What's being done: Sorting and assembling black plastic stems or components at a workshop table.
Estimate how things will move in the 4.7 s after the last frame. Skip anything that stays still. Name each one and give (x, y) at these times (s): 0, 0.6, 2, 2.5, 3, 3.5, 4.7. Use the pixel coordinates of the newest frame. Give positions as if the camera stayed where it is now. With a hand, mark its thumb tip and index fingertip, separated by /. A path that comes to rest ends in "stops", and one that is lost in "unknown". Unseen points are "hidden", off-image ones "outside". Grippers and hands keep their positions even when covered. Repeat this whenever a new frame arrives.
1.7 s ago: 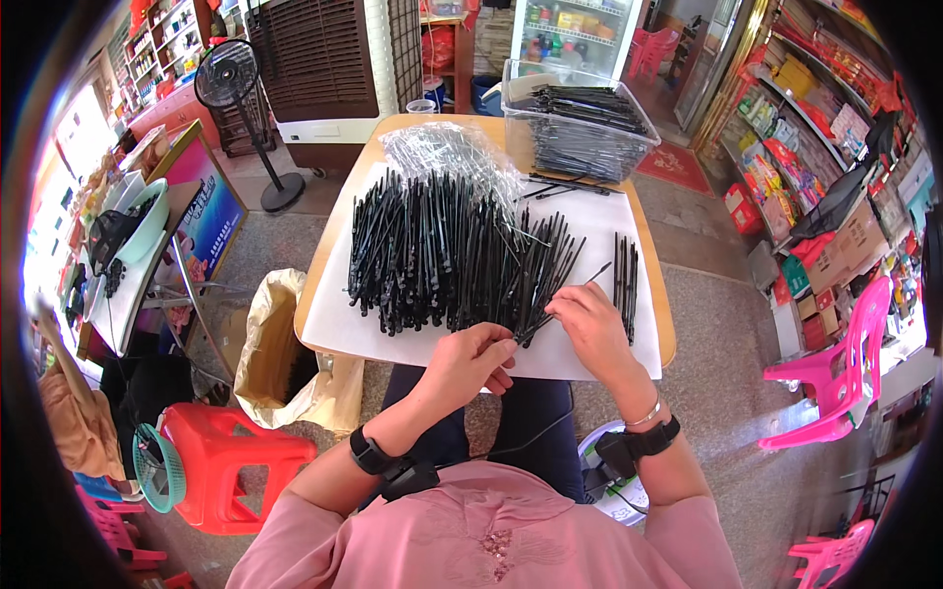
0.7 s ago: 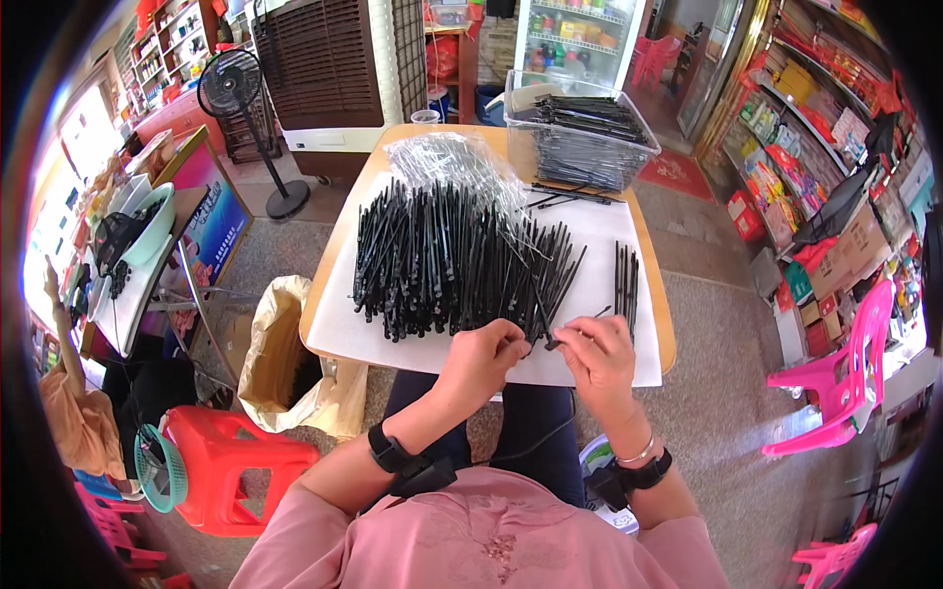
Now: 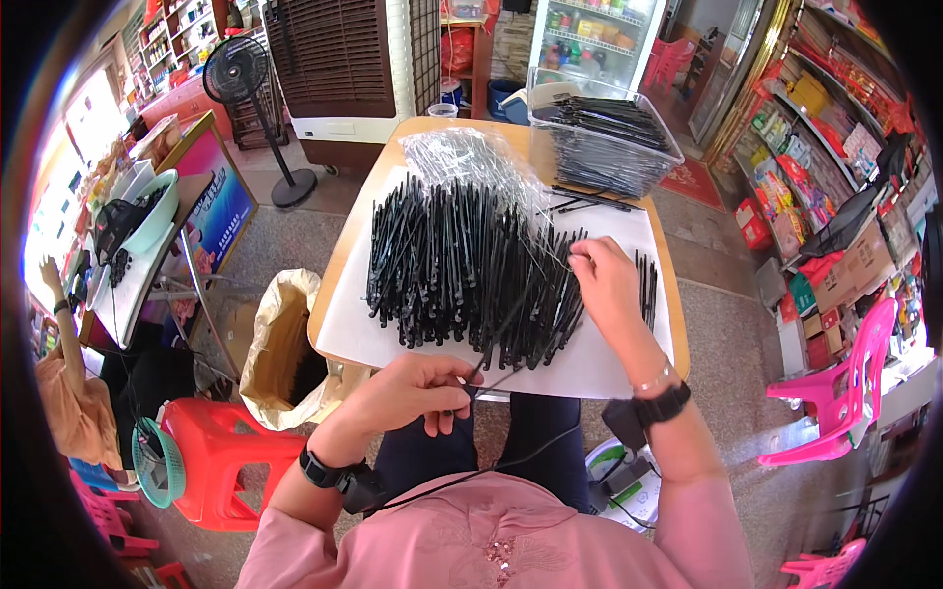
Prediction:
black hinged rib: (495, 342) (477, 273) (558, 321) (557, 315) (547, 308) (520, 298) (508, 313)
thin silver wire: (548, 253) (557, 253) (573, 354) (575, 357) (568, 348) (570, 308) (603, 316)
left hand: (465, 393)/(478, 383) (474, 325)/(484, 311) (541, 371)/(549, 346) (537, 375)/(547, 353) (535, 371)/(544, 353) (526, 337)/(526, 339) (542, 351)/(544, 348)
right hand: (578, 260)/(581, 253) (595, 271)/(597, 274) (573, 338)/(571, 336) (564, 335)/(562, 336) (563, 333)/(557, 334) (565, 358)/(563, 310) (582, 332)/(570, 319)

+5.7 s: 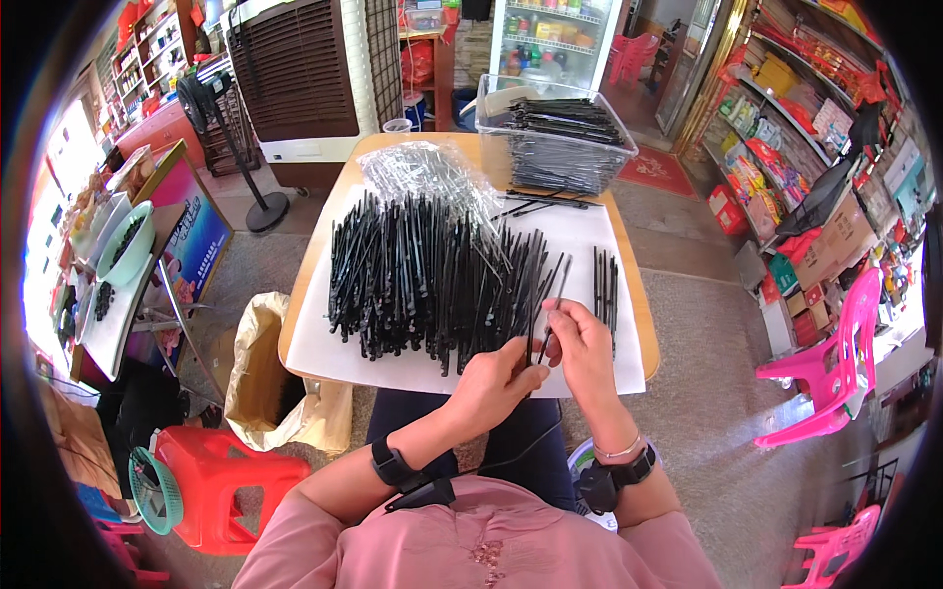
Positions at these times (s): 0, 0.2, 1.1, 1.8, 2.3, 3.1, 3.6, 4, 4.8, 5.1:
black hinged rib: (545, 321) (564, 313) hidden hidden hidden hidden hidden hidden hidden hidden
black hinged rib: hidden hidden hidden hidden (545, 318) (573, 324) (531, 354) (465, 307) (453, 285) (460, 281)
thin silver wire: hidden hidden hidden (518, 240) (543, 249) hidden hidden (527, 258) (490, 247) (502, 250)
left hand: (541, 370)/(536, 355) (551, 374)/(545, 360) (479, 365)/(484, 356) (505, 359)/(507, 336) (506, 349)/(505, 343) (526, 354)/(529, 340) (512, 412)/(519, 394) (466, 368)/(474, 351) (458, 346)/(465, 328) (464, 346)/(469, 328)
right hand: (552, 320)/(547, 314) (560, 327)/(565, 317) (519, 247)/(528, 250) (536, 254)/(537, 256) (581, 255)/(583, 258) (548, 333)/(538, 339) (535, 392)/(539, 393) (549, 272)/(557, 267) (547, 263)/(537, 254) (528, 235)/(520, 228)

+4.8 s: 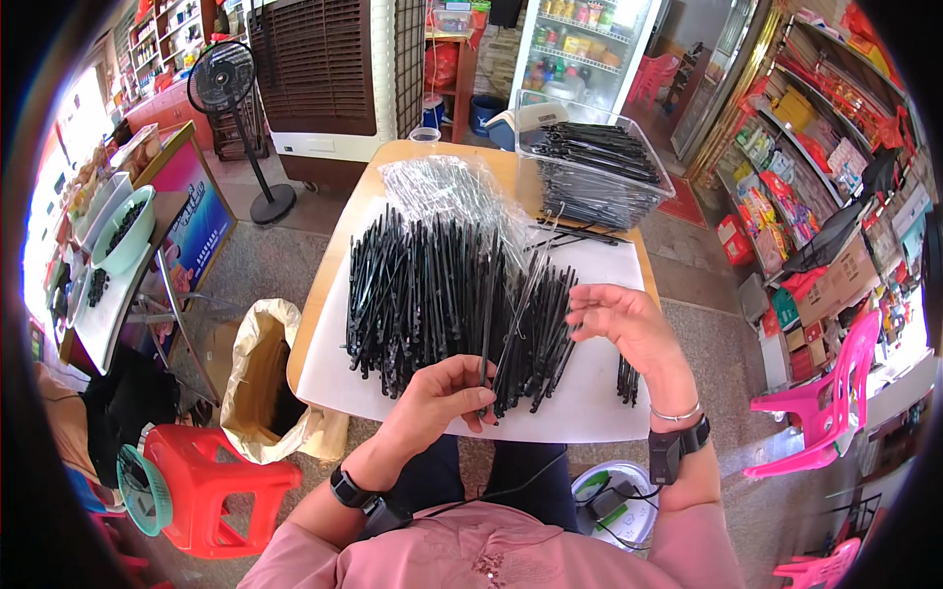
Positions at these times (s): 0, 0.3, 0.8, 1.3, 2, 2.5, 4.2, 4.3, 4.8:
black hinged rib: (488, 327) (509, 329) (487, 323) (507, 331) (519, 341) (532, 351) (552, 406) (552, 407) (559, 411)
thin silver wire: (528, 287) (535, 287) (604, 231) (618, 274) (632, 327) (613, 353) (574, 390) (573, 392) (564, 407)
thin silver wire: hidden hidden hidden hidden (568, 312) (587, 320) (631, 360) (631, 361) hidden
left hand: (490, 393)/(497, 372) (496, 393)/(501, 373) (485, 387)/(491, 367) (493, 390)/(499, 371) (496, 392)/(503, 370) (492, 395)/(498, 372) (529, 427)/(538, 397) (529, 427)/(538, 397) (527, 437)/(541, 406)
right hand: (587, 311)/(575, 298) (563, 274)/(556, 265) (633, 237)/(627, 233) (633, 279)/(629, 273) (647, 323)/(641, 319) (638, 344)/(633, 337) (589, 381)/(581, 374) (587, 383)/(578, 375) (573, 385)/(562, 380)

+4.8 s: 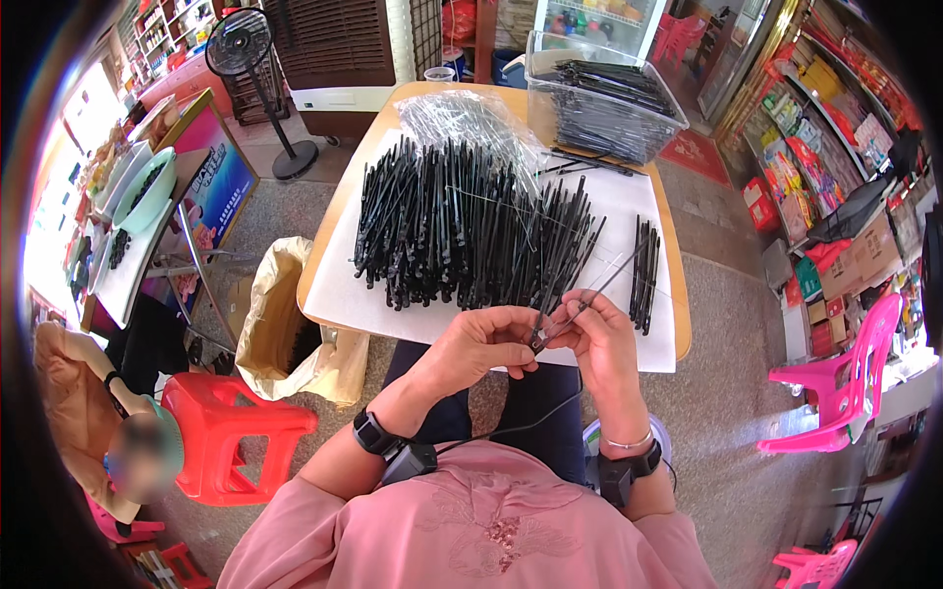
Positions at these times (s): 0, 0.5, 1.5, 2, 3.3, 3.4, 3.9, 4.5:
black hinged rib: (548, 294) (567, 304) (541, 291) (537, 293) (620, 277) (624, 271) stops
thin silver wire: (569, 325) (572, 330) (601, 297) (582, 295) hidden hidden hidden hidden
thin silver wire: hidden hidden hidden hidden (663, 332) (658, 341) (615, 307) (587, 306)
left hand: (529, 354)/(545, 322) (532, 361)/(549, 331) (541, 336)/(540, 334) (543, 336)/(548, 330) (611, 303)/(599, 285) (597, 296)/(591, 276) (536, 311)/(533, 281) (515, 278)/(507, 264)
right hand: (578, 302)/(567, 297) (567, 304)/(555, 305) (580, 306)/(566, 304) (573, 309)/(566, 309) (671, 303)/(668, 294) (663, 320)/(659, 308) (623, 311)/(621, 301) (600, 315)/(591, 308)

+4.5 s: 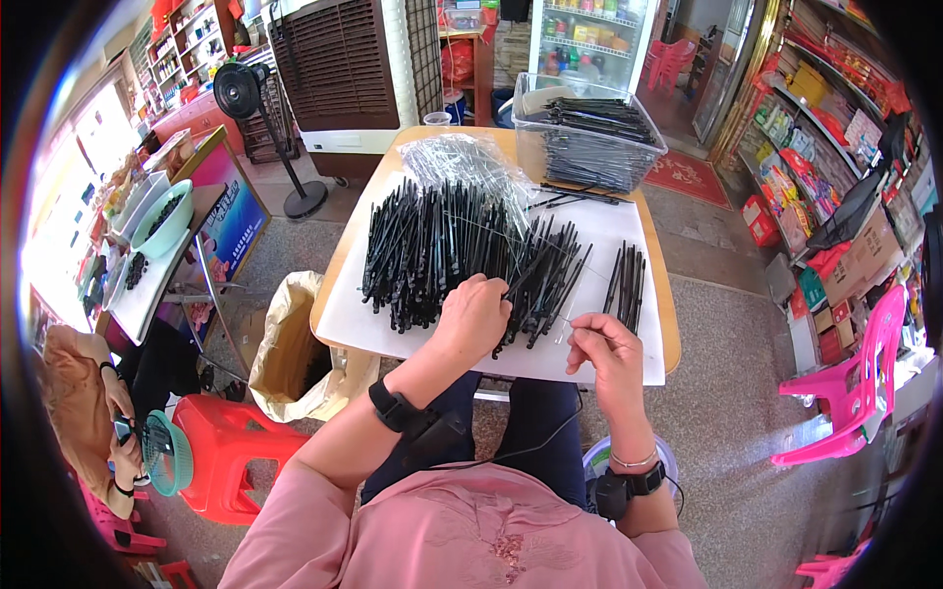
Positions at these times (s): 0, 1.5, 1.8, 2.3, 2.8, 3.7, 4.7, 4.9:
black hinged rib: (516, 287) (518, 332) (521, 334) (530, 337) (525, 333) (499, 334) stops
thin silver wire: (570, 324) (592, 326) (561, 342) (546, 369) (548, 363) (575, 324) (564, 336) (559, 330)
left hand: (506, 302)/(499, 291) (505, 378)/(516, 368) (506, 382)/(521, 365) (506, 392)/(521, 366) (504, 393)/(522, 373) (504, 378)/(505, 374) (513, 384)/(511, 376) (515, 383)/(509, 379)
right hand: (582, 331)/(574, 325) (577, 337)/(569, 332) (564, 343)/(556, 336) (558, 342)/(549, 337) (545, 343)/(536, 344) (544, 349)/(539, 347) (540, 346)/(531, 339) (542, 351)/(530, 343)

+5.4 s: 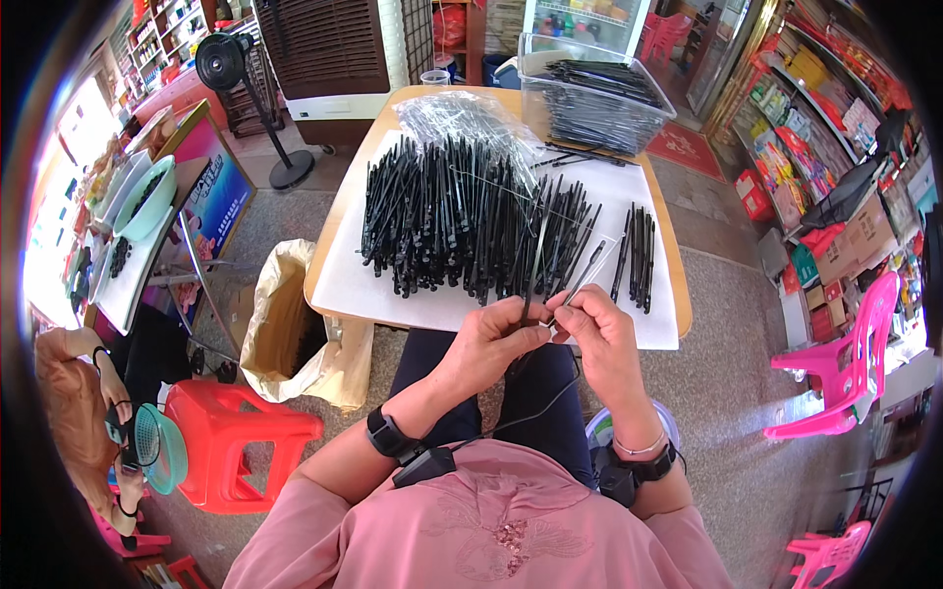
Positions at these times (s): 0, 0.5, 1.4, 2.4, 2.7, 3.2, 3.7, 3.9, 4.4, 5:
black hinged rib: (532, 283) (555, 280) hidden hidden hidden hidden hidden hidden hidden hidden
black hinged rib: hidden hidden hidden hidden hidden (519, 243) (536, 230) (540, 229) (543, 236) (554, 249)
thin silver wire: (584, 283) (571, 259) hidden hidden hidden hidden hidden hidden hidden hidden
thin silver wire: hidden hidden (558, 222) (572, 152) (613, 189) (605, 266) (597, 246) (590, 252) (578, 279) (581, 271)
left hand: (542, 333)/(547, 325) (546, 334)/(544, 325) (546, 316)/(548, 305) (536, 273)/(536, 243) (533, 279)/(535, 250) (511, 260)/(509, 248) (512, 286)/(516, 280) (522, 288)/(528, 281) (531, 304)/(536, 286) (534, 312)/(543, 293)
right hand: (561, 308)/(556, 313) (562, 291)/(557, 291) (596, 234)/(596, 229) (599, 170)/(591, 151) (621, 197)/(609, 196) (618, 252)/(611, 250) (593, 249)/(584, 244) (593, 252)/(586, 247) (587, 269)/(579, 262) (589, 272)/(579, 263)

